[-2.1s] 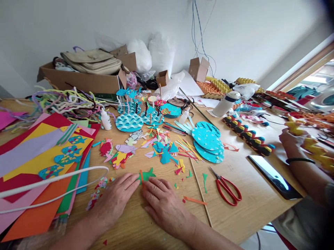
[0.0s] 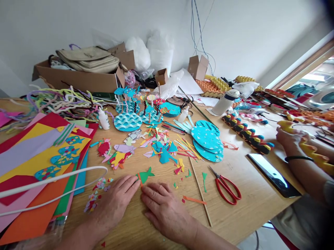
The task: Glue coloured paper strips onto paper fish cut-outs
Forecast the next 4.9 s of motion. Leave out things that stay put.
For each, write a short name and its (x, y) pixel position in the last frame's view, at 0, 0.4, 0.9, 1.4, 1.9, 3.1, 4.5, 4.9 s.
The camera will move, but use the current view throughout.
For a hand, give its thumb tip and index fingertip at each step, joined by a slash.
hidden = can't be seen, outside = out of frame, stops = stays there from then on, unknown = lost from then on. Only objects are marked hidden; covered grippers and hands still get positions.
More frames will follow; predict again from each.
yellow paper strip: hidden hidden hidden hidden hidden (187, 144) (153, 185) (150, 189)
right hand: (143, 214)/(140, 198) (143, 214)/(140, 198) (143, 213)/(141, 199) (195, 145)/(192, 146) (192, 144)/(190, 146) (191, 146)/(190, 147) (154, 185)/(150, 184) (150, 182)/(147, 183)

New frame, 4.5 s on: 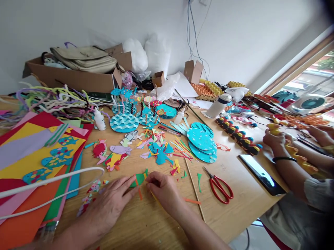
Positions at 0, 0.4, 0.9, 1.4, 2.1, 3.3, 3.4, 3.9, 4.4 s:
yellow paper strip: (149, 187) (146, 190) (140, 185) (140, 185) (142, 189) (141, 188) (141, 188) (142, 190) (142, 190)
right hand: (150, 186)/(147, 186) (146, 183)/(143, 185) (143, 183)/(140, 185) (143, 188)/(140, 191) (144, 199)/(138, 197) (142, 205)/(136, 201) (142, 205)/(136, 201) (173, 175)/(169, 178) (199, 159)/(197, 161)

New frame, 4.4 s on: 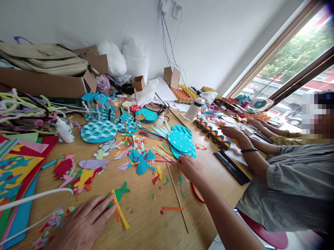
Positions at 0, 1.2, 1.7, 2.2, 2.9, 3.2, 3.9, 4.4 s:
lilac paper strip: hidden (177, 160) (158, 175) (112, 205) (105, 213) (110, 209) (109, 223) (111, 213)
left hand: (90, 221)/(118, 207) (90, 218)/(117, 207) (92, 219)/(118, 207) (110, 199)/(108, 214) (107, 200)/(104, 203) (107, 201)/(105, 189) (112, 198)/(107, 206) (109, 196)/(106, 202)
right hand: (179, 163)/(178, 164) (183, 163)/(182, 166) (159, 178)/(162, 181) (129, 215)/(128, 227) (119, 224)/(117, 235) (124, 223)/(120, 232) (117, 236)/(109, 238) (112, 229)/(111, 233)

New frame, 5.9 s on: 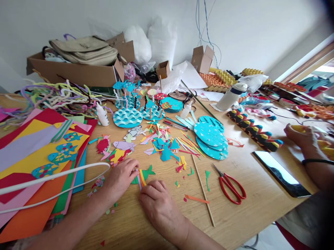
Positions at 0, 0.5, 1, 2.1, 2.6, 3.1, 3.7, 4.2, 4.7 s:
yellow paper strip: (145, 183) (145, 183) (145, 183) (146, 186) (149, 183) (148, 183) (149, 182) (149, 179) (152, 177)
left hand: (136, 170)/(138, 171) (136, 171)/(138, 176) (131, 185)/(143, 186) (127, 192)/(142, 187) (126, 192)/(144, 187) (128, 193)/(143, 187) (128, 191)/(143, 187) (126, 192)/(144, 186) (126, 193)/(144, 188)
right hand: (140, 199)/(140, 202) (140, 200)/(141, 203) (141, 200)/(140, 201) (156, 202)/(153, 202) (158, 199)/(155, 201) (153, 192)/(153, 194) (156, 189)/(154, 188) (153, 182)/(152, 184) (158, 180)/(156, 182)

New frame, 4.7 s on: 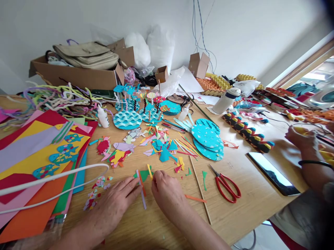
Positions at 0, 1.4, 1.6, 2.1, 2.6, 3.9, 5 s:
orange paper strip: (143, 185) (143, 185) (143, 185) (143, 185) (141, 183) (187, 167) (184, 162)
yellow paper strip: (152, 177) (144, 183) (144, 183) (146, 182) (145, 181) (149, 187) (143, 182)
right hand: (158, 180)/(155, 182) (151, 187)/(149, 188) (150, 186)/(148, 188) (151, 183)/(148, 184) (152, 190)/(148, 192) (185, 169)/(182, 168) (145, 197)/(141, 179)

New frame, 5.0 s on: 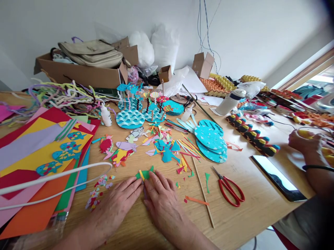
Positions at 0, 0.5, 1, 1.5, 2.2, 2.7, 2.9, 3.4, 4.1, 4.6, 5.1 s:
yellow paper strip: (145, 182) (148, 187) (148, 187) (149, 187) (148, 188) (145, 181) (145, 181) (146, 184) (144, 178) (143, 177) (143, 174)
left hand: (126, 196)/(144, 187) (126, 190)/(144, 183) (128, 192)/(145, 184) (129, 192)/(143, 187) (128, 191)/(143, 185) (129, 192)/(143, 186) (128, 191)/(143, 184) (127, 190)/(142, 182) (125, 189)/(142, 183) (124, 190)/(141, 184) (127, 187)/(144, 177)
right hand: (146, 198)/(143, 180) (161, 204)/(157, 204) (156, 188)/(144, 180) (153, 188)/(144, 180) (152, 190)/(142, 179) (151, 191)/(144, 185) (151, 191)/(143, 185) (153, 191)/(145, 185) (145, 197)/(140, 183) (146, 201)/(140, 183) (146, 204)/(141, 183)

